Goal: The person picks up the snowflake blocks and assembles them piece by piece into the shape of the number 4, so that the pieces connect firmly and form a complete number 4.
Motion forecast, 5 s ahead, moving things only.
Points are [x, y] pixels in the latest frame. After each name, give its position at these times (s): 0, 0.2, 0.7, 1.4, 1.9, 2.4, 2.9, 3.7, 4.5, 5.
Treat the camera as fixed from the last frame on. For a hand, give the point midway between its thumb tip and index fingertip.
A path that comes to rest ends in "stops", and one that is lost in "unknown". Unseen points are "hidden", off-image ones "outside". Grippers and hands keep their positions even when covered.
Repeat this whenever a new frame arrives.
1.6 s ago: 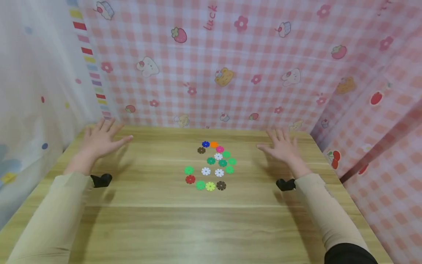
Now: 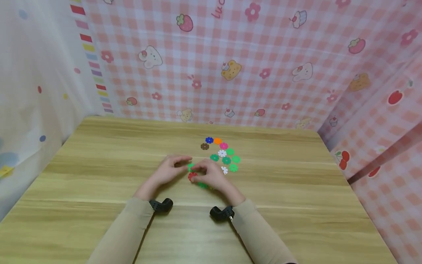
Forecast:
light green snowflake block: [191, 166] [191, 166] [191, 166] [190, 168] [188, 165] [184, 158] [182, 150] [189, 146] [191, 147] [193, 148]
red snowflake block: [193, 177] [193, 177] [193, 177] [193, 177] [193, 176] [194, 176] [197, 162] [201, 148] stops
left hand: [190, 161] [191, 162] [191, 164] [191, 165] [188, 163] [184, 157] [182, 148] [189, 145] [191, 146] [192, 148]
right hand: [191, 173] [191, 174] [191, 174] [192, 176] [191, 175] [191, 175] [195, 160] [200, 145] stops

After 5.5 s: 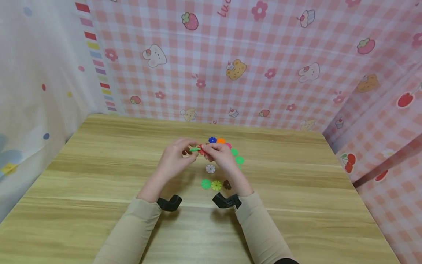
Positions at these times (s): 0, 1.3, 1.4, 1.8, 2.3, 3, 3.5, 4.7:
light green snowflake block: [194, 150] [186, 148] stops
red snowflake block: [202, 150] [194, 146] stops
white snowflake block: [210, 169] [210, 169] [210, 169] [210, 169] [211, 167] [209, 147] [206, 144] [201, 145]
right hand: [202, 148] [209, 167] [209, 167] [209, 168] [209, 165] [211, 145] [209, 142] [205, 144]

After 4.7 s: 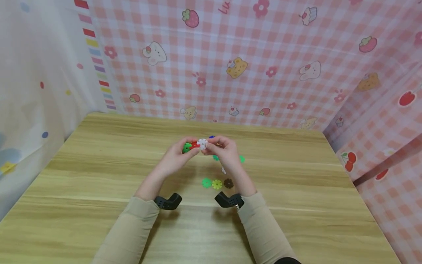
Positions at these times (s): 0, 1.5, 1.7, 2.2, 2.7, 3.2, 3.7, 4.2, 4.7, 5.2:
left hand: [200, 144] [202, 146] [200, 145] [200, 145] [202, 147] [203, 155] [203, 154] [200, 152] stops
right hand: [206, 143] [208, 141] [209, 141] [206, 141] [206, 143] [204, 145] [203, 145] [215, 145] [216, 152] [214, 154]

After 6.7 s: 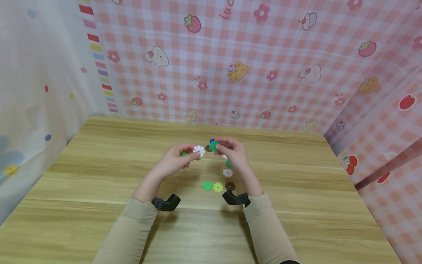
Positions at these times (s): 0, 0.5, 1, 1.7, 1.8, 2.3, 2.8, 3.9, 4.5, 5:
dark green snowflake block: [214, 146] [209, 146] [206, 147] [204, 148] [204, 147] [203, 148] stops
right hand: [215, 143] [210, 143] [207, 145] [206, 145] [206, 145] [205, 146] [204, 147] [205, 171] [206, 182] [208, 182]

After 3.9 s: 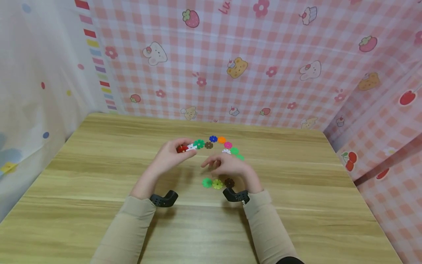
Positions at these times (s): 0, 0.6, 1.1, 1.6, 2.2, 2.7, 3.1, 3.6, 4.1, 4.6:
light green snowflake block: [207, 183] [207, 183] [207, 181] [209, 180] [212, 150] [211, 144] stops
right hand: [205, 168] [205, 180] [207, 179] [209, 177] [213, 147] [213, 143] stops

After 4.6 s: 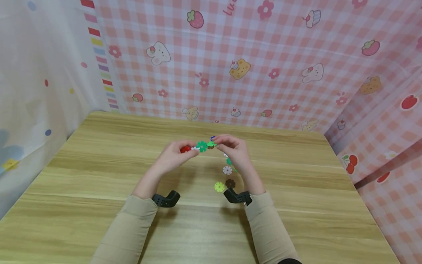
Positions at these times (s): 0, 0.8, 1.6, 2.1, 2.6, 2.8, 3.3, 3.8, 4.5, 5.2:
red snowflake block: [186, 149] [186, 149] [190, 162] [189, 163] stops
dark green snowflake block: [202, 147] [201, 147] [202, 151] [202, 151] [200, 153] [200, 153] [201, 156] [201, 156] stops
light green snowflake block: [211, 144] [209, 147] stops
right hand: [214, 144] [210, 146] [210, 146] [209, 146] [208, 147] [208, 148] [207, 149] [207, 148] [219, 159] [225, 169]

